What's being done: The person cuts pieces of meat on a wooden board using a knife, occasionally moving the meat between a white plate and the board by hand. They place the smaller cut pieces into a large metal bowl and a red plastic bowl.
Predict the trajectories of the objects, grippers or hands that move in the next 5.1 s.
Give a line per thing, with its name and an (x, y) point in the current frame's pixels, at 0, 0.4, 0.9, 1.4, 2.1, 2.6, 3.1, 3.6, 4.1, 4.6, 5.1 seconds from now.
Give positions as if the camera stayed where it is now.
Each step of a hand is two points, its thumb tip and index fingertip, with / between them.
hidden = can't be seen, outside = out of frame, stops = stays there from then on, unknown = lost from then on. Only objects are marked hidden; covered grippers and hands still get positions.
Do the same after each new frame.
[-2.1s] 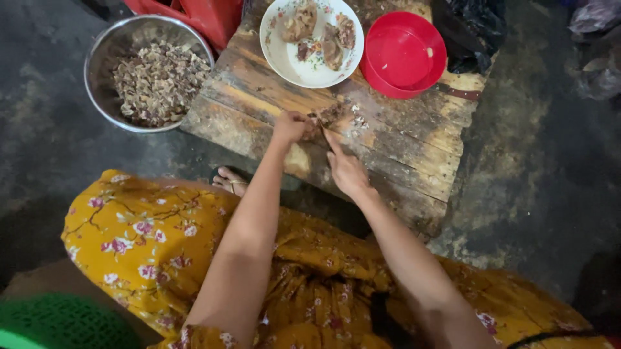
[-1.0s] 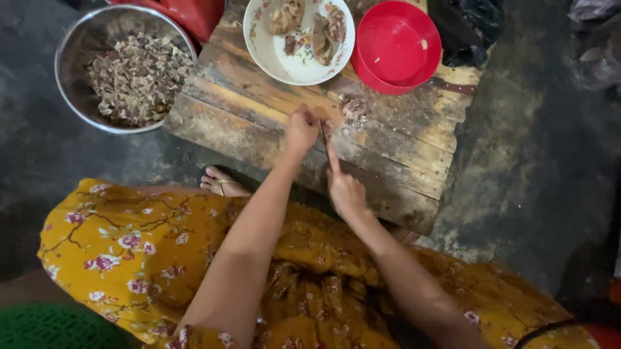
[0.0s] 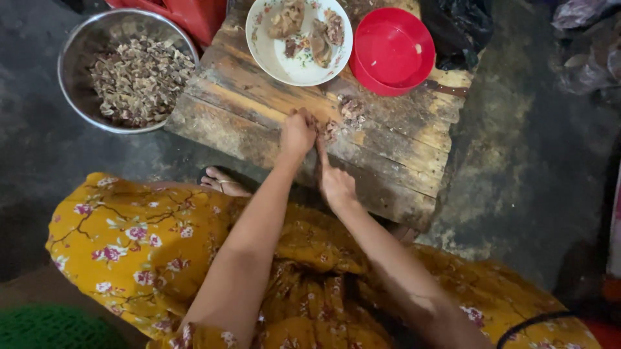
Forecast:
knife with yellow and black handle: (319, 139) (345, 149) (338, 140) (333, 131) (331, 130) (341, 144) (325, 131) (370, 162) (350, 144) (345, 138) (334, 137)
small brown piece of meat: (311, 121) (325, 121) (327, 122) (323, 123) (325, 118) (326, 119) (320, 116) (309, 101) stops
left hand: (311, 120)/(308, 122) (323, 117)/(320, 116) (327, 124)/(330, 120) (324, 129)/(326, 125) (326, 123)/(326, 122) (323, 115)/(322, 118) (324, 120)/(320, 120) (344, 137)/(349, 129) (336, 131)/(338, 128) (326, 120)/(325, 120) (328, 126)/(330, 126)
right hand: (327, 175)/(326, 138) (348, 180)/(354, 152) (344, 168)/(347, 140) (340, 163)/(341, 134) (339, 154)/(335, 122) (345, 171)/(351, 145) (324, 146)/(330, 119) (370, 182)/(378, 153) (352, 171)/(357, 142) (348, 170)/(354, 141) (342, 163)/(340, 129)

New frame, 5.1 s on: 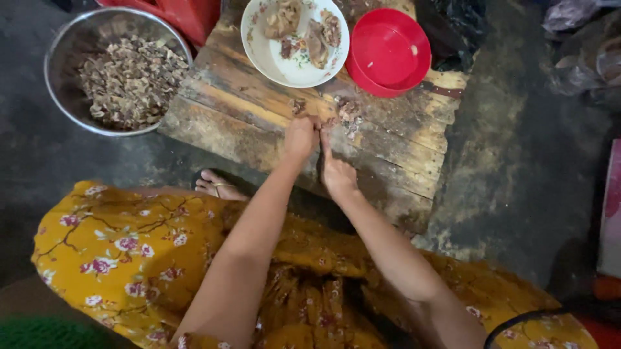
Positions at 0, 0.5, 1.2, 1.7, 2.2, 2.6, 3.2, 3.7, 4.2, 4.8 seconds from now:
knife with yellow and black handle: (322, 139) (323, 135) (323, 139) (313, 136) (345, 147) (370, 147) (351, 137) (364, 128) (340, 117) (369, 114)
left hand: (316, 127)/(318, 127) (315, 116)/(313, 116) (306, 117)/(306, 118) (303, 122)/(304, 116) (297, 109)/(300, 105) (304, 113)/(305, 98) (329, 141)/(314, 100) (343, 152)/(347, 119) (225, 100)/(232, 84) (320, 125)/(335, 113)
right hand: (330, 165)/(327, 130) (327, 165)/(332, 136) (328, 166)/(332, 137) (318, 168)/(322, 137) (348, 171)/(356, 145) (366, 167)/(383, 140) (346, 159)/(361, 131) (358, 147)/(374, 119) (336, 134)/(348, 102) (361, 137)/(379, 108)

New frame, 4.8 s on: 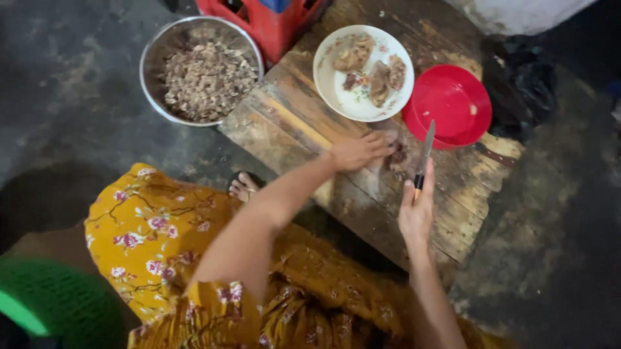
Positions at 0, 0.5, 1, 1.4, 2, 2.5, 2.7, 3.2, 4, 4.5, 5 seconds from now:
knife with yellow and black handle: (423, 163) (405, 174) (374, 169) (347, 165) (347, 146) (356, 158) (354, 155) (353, 155) (350, 160) (350, 154) (348, 162)
small brown piece of meat: hidden (382, 152) (362, 154) (335, 138) (333, 126) (343, 139) (338, 136) (340, 144) (343, 138) (333, 138) (334, 140)
left hand: (369, 162)/(386, 154) (372, 159)/(380, 153) (356, 155)/(367, 145) (334, 138)/(334, 126) (336, 126)/(337, 117) (342, 140)/(341, 130) (342, 139)/(340, 130) (341, 144)/(341, 135) (343, 143)/(341, 135) (338, 140)/(337, 136) (336, 146)/(336, 141)
right hand: (410, 183)/(434, 160) (397, 195)/(413, 172) (370, 193)/(383, 171) (346, 187)/(356, 165) (344, 178)/(355, 153) (350, 189)/(361, 165) (348, 189)/(360, 165) (354, 195)/(359, 160) (349, 197)/(354, 167) (347, 187)/(356, 162) (347, 180)/(356, 157)

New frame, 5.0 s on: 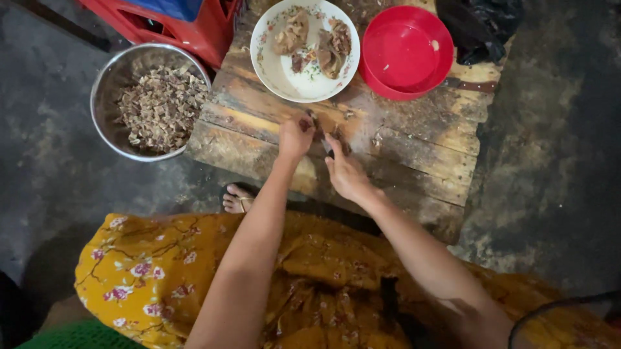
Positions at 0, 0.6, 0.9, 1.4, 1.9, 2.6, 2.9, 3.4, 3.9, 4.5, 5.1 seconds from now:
knife with yellow and black handle: (324, 142) (316, 139) (322, 149) (367, 151) (345, 141) (341, 142) (339, 144) (335, 141) (336, 137) (327, 128) (330, 141)
small brown piece of meat: (307, 123) (308, 127) (307, 125) (330, 125) (333, 130) (335, 131) (332, 130) (326, 127) stops
left hand: (311, 128)/(309, 123) (310, 131)/(310, 126) (308, 124)/(307, 120) (331, 130)/(329, 117) (336, 134)/(334, 129) (334, 130)/(332, 125) (331, 136)/(330, 131) (327, 132)/(326, 125) (325, 130)/(321, 126) (323, 133)/(322, 131) (320, 132)/(320, 127)
right hand: (328, 159)/(330, 134) (326, 159)/(319, 128) (341, 190)/(330, 153) (372, 178)/(377, 151) (350, 172)/(354, 144) (348, 175)/(350, 146) (347, 168)/(347, 138) (344, 176)/(345, 146) (348, 176)/(344, 140) (340, 156)/(335, 134) (344, 170)/(335, 141)

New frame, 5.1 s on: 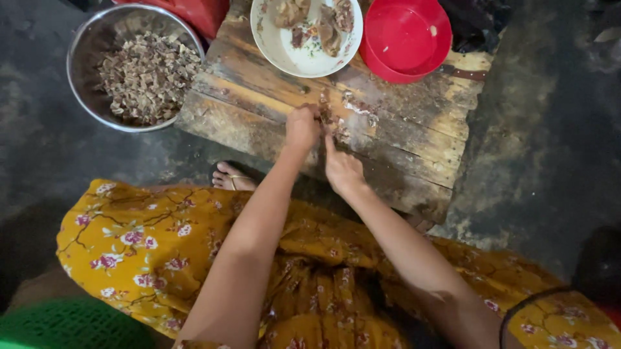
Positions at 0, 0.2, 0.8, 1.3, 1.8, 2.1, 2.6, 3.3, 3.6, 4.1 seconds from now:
knife with yellow and black handle: (325, 131) (319, 119) (319, 126) (329, 139) (313, 123) (350, 139) (380, 123) (391, 120) (400, 133) (383, 135)
small brown piece of meat: (318, 114) (312, 116) (312, 112) (312, 114) (308, 114) hidden hidden hidden hidden (332, 113)
left hand: (315, 121)/(316, 116) (311, 120)/(312, 115) (310, 119)/(311, 115) (309, 115)/(307, 115) (302, 116)/(302, 112) (318, 115)/(319, 102) (336, 127)/(343, 109) (217, 71)/(219, 61) (368, 122)/(383, 108) (328, 120)/(329, 109)
right hand: (337, 160)/(330, 131) (332, 153)/(326, 120) (331, 157)/(325, 123) (337, 166)/(339, 141) (326, 157)/(321, 129) (348, 160)/(353, 134) (376, 151)/(390, 124) (388, 145)/(401, 120) (394, 155)/(411, 131) (378, 156)/(388, 134)

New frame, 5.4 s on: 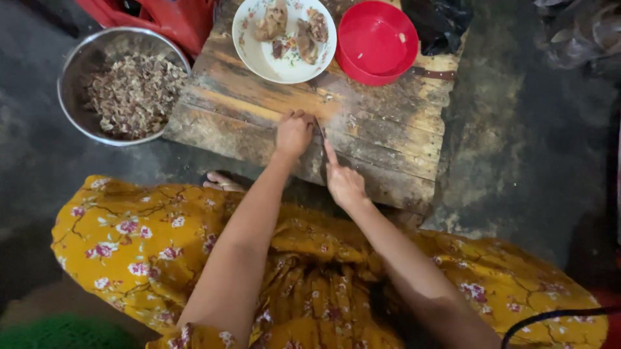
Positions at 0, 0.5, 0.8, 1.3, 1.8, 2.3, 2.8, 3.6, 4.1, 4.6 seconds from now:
knife with yellow and black handle: (322, 138) (318, 124) (325, 138) (324, 139) (319, 128) (317, 128) (327, 142) (323, 129) (376, 129) (410, 142)
small brown piece of meat: (310, 122) (313, 128) (313, 125) (314, 128) (309, 128) (305, 118) (295, 115) (310, 123) (311, 118) (324, 120)
left hand: (310, 125)/(310, 122) (315, 133)/(314, 124) (311, 127)/(312, 120) (311, 130)/(314, 129) (311, 132)/(311, 126) (302, 125)/(302, 118) (296, 115)/(295, 111) (311, 130)/(314, 124) (313, 121)/(313, 116) (330, 121)/(325, 112)
right hand: (328, 167)/(331, 139) (323, 154)/(327, 126) (331, 165)/(335, 139) (335, 168)/(333, 140) (321, 159)/(326, 131) (331, 162)/(328, 131) (334, 171)/(336, 144) (327, 149)/(329, 121) (391, 132)/(371, 134) (435, 120)/(441, 109)

